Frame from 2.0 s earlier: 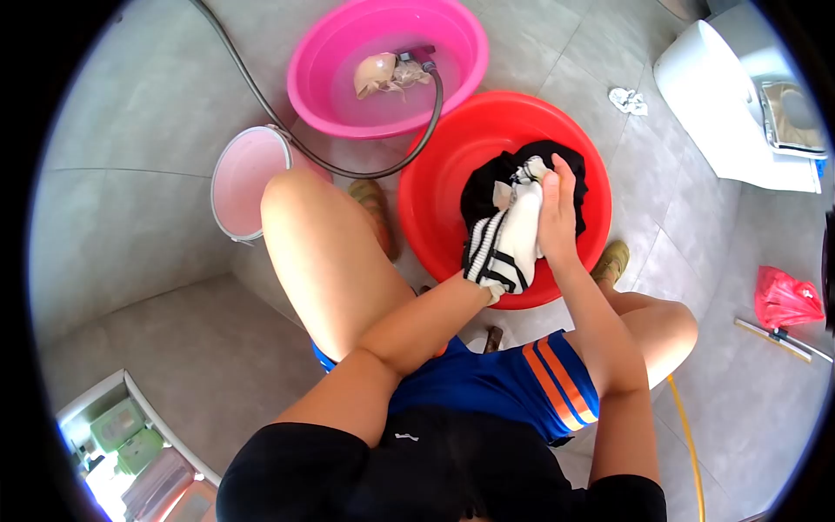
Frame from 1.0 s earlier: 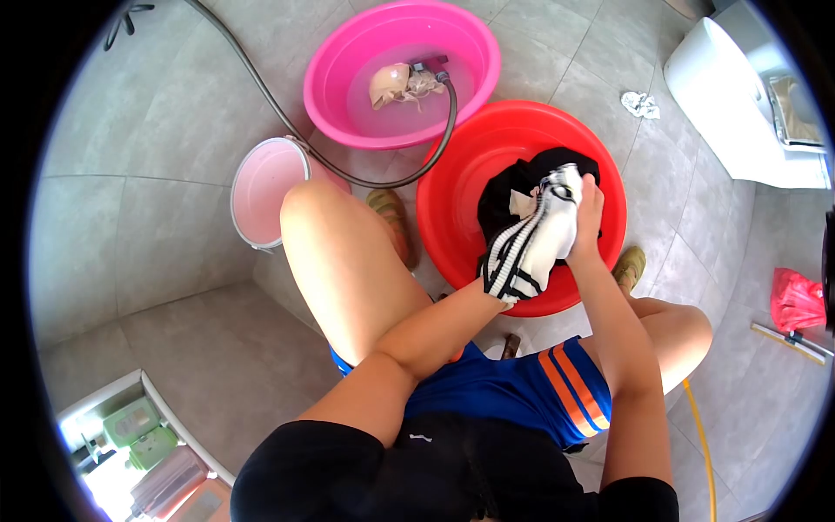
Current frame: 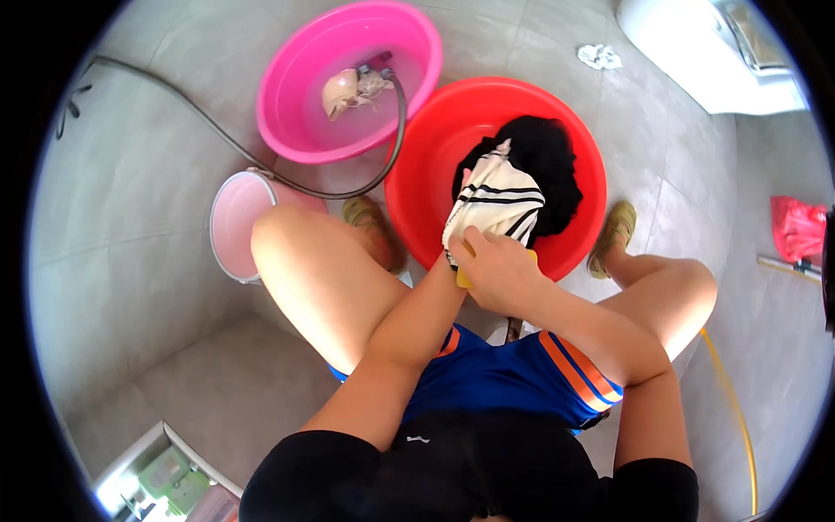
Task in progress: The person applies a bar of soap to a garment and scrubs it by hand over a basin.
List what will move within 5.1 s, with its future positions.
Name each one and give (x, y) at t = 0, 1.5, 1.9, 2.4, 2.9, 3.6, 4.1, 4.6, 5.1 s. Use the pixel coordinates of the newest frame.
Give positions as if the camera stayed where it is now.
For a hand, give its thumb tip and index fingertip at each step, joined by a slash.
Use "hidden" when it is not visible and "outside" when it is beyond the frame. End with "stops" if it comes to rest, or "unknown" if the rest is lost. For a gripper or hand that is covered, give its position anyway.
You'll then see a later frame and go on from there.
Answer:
white garment with black stripes: (496, 204) (498, 172) (539, 176) (494, 230) (525, 201) (490, 243) (485, 248) (494, 221) (476, 214)
yellow bar of soap: (496, 268) (543, 185) (488, 222) (511, 187) (530, 225) (533, 170) (521, 176) (553, 196) (509, 237)
left hand: (467, 170)/(510, 169) (461, 160)/(486, 142) (481, 157)/(534, 149) (484, 161)/(538, 156) (521, 178)/(511, 142) (476, 163)/(533, 166) (490, 159)/(535, 157) (468, 149)/(534, 163) (474, 183)/(501, 184)
right hand: (471, 276)/(457, 244) (518, 195)/(520, 174) (478, 238)/(480, 212) (499, 188)/(514, 157) (512, 185)/(499, 173) (521, 162)/(525, 157) (513, 175)/(517, 168) (541, 146)/(534, 161) (489, 228)/(494, 216)

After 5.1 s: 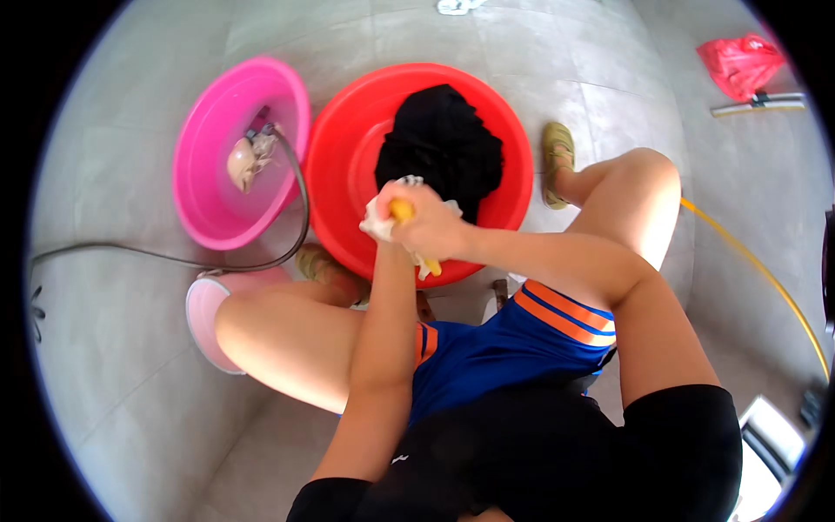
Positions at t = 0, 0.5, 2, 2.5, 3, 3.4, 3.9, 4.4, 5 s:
white garment with black stripes: (382, 219) hidden (397, 238) (403, 212) (391, 186) (391, 255) (386, 216) (381, 210) (425, 247)
yellow bar of soap: (411, 228) (384, 212) (407, 155) (448, 155) (471, 99) (371, 207) (410, 120) (463, 163) (437, 179)
right hand: (389, 230)/(386, 218) (379, 221)/(380, 199) (386, 187)/(387, 169) (420, 127)/(419, 127) (440, 97)/(441, 87) (361, 217)/(350, 188) (390, 125)/(404, 111) (433, 164)/(423, 153) (402, 177)/(400, 151)

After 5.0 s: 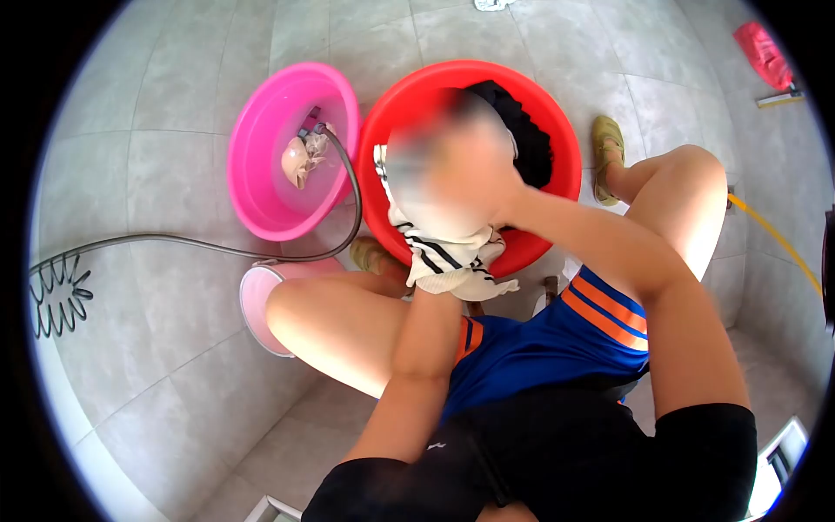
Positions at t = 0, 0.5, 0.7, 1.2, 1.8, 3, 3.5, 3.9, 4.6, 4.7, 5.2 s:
white garment with black stripes: (450, 251) (446, 231) (461, 175) (449, 197) (447, 180) (450, 209) (449, 195) (477, 177) (426, 189) (426, 180) (435, 175)
yellow bar of soap: (468, 182) (442, 198) (431, 205) (525, 163) (420, 270) (499, 141) (544, 157) (535, 130) (497, 226) (460, 213) (417, 243)
left hand: (455, 173)/(450, 140) (458, 171)/(450, 137) (456, 172)/(448, 139) (456, 171)/(446, 139) (472, 188)/(462, 158) (474, 189)/(473, 164) (467, 211)/(466, 189) (489, 228)/(491, 218) (390, 172)/(433, 147) (395, 172)/(435, 147) (444, 174)/(449, 154)
right hand: (433, 180)/(431, 155) (445, 163)/(444, 142) (424, 214)/(417, 181) (478, 121)/(464, 139) (423, 275)/(402, 261) (467, 140)/(456, 123) (497, 136)/(490, 131) (500, 88)/(502, 87) (446, 275)/(433, 269) (426, 268)/(415, 257) (406, 256)/(393, 215)

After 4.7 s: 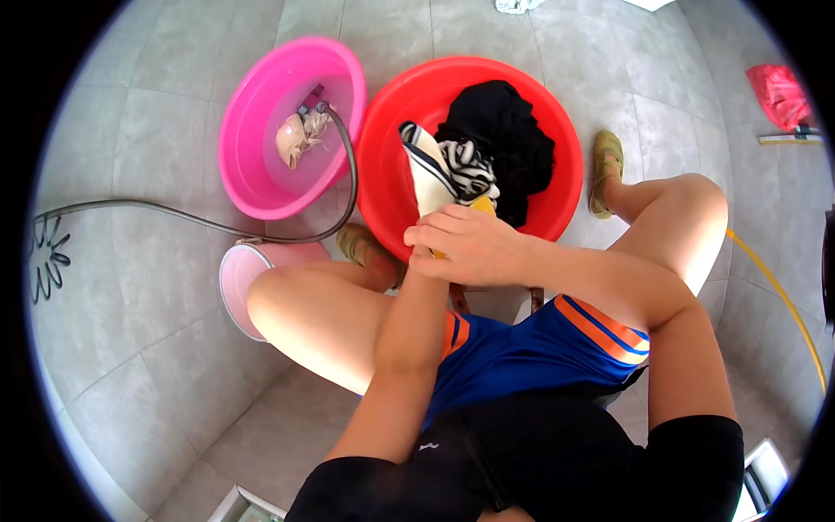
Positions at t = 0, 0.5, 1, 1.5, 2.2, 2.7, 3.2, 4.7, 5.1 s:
white garment with black stripes: (446, 174) (458, 170) (421, 180) (440, 162) (437, 201) (450, 210) (442, 171) (429, 165) (434, 165)
yellow bar of soap: (478, 211) (431, 236) (499, 171) (442, 232) (448, 165) (469, 165) (430, 203) (498, 228) (503, 170)
left hand: (415, 161)/(455, 142) (470, 170)/(472, 151) (467, 164)/(451, 151) (461, 153)/(468, 144) (452, 160)/(460, 130) (440, 158)/(465, 145) (410, 158)/(446, 135) (357, 162)/(392, 123) (373, 158)/(394, 125)
right hand: (436, 263)/(427, 251) (417, 249)/(410, 204) (470, 152)/(468, 146) (443, 238)/(424, 221) (442, 177)/(445, 145) (454, 156)/(461, 149) (423, 240)/(399, 208) (468, 212)/(470, 210) (468, 172)/(449, 135)

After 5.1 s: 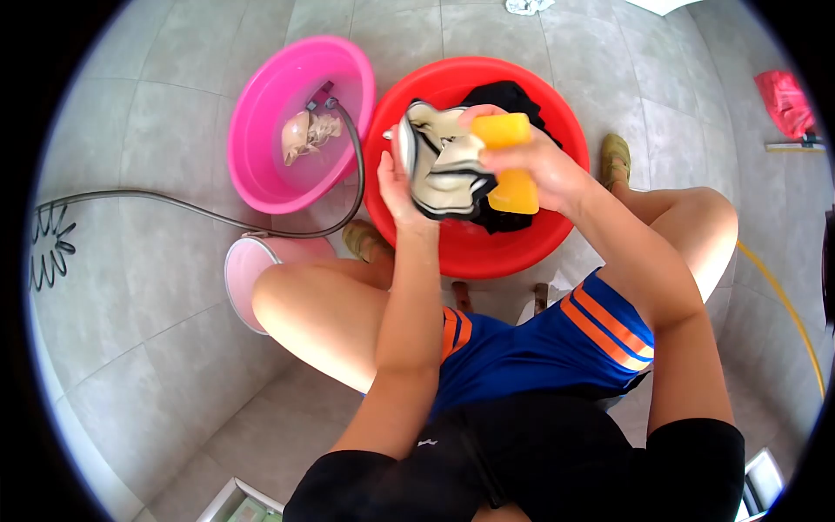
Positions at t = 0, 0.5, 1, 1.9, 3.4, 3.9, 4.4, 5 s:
white garment with black stripes: (444, 159) (502, 148) (481, 166) (438, 169) (435, 158) (418, 159) (451, 165) (448, 150)
yellow bar of soap: (509, 162) (454, 158) (432, 219) (507, 182) (514, 121) (511, 164) (451, 270) (473, 176)
left hand: (385, 153)/(405, 122) (420, 161)/(450, 139) (428, 168)/(454, 147) (404, 147)/(432, 127) (397, 145)/(429, 118) (369, 153)/(392, 127) (428, 154)/(457, 129) (429, 151)/(462, 124)
right hand: (477, 163)/(460, 130) (435, 184)/(439, 153) (427, 218)/(421, 190) (493, 177)/(483, 158) (489, 108)/(488, 89) (494, 169)/(497, 153) (443, 287)/(431, 275) (409, 234)/(400, 189)

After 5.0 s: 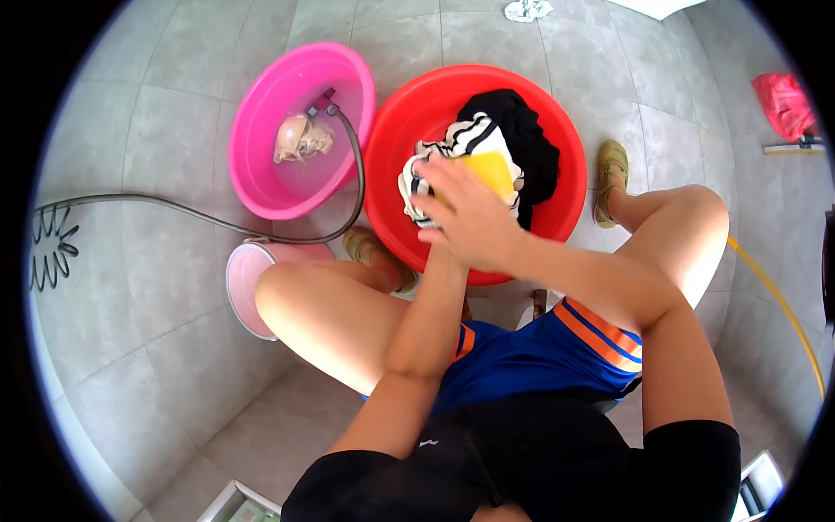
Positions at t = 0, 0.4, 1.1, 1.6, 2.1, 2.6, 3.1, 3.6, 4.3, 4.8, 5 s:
white garment with black stripes: (459, 157) (431, 189) (443, 172) (469, 174) (452, 208) (459, 185) (459, 216) (456, 190) (466, 158) (439, 207) (444, 212)
yellow bar of soap: (485, 180) (453, 156) (520, 115) (457, 208) (463, 163) (516, 130) (461, 160) (509, 184) (485, 173) (450, 186) (468, 158)
left hand: (443, 157)/(472, 132) (429, 155)/(464, 133) (422, 141)/(458, 121) (464, 174)/(476, 142) (497, 196)/(502, 168) (497, 193)/(479, 165) (456, 168)/(469, 144) (492, 177)/(470, 151) (425, 158)/(466, 137) (429, 166)/(460, 145) (429, 167)/(459, 149)
right hand: (426, 236)/(419, 193) (436, 162)/(446, 131) (500, 86)/(497, 69) (443, 233)/(435, 200) (448, 176)/(451, 143) (487, 127)/(483, 124) (448, 170)/(454, 148) (482, 164)/(467, 161) (469, 179)/(471, 151) (445, 189)/(446, 166) (458, 165)/(458, 146)

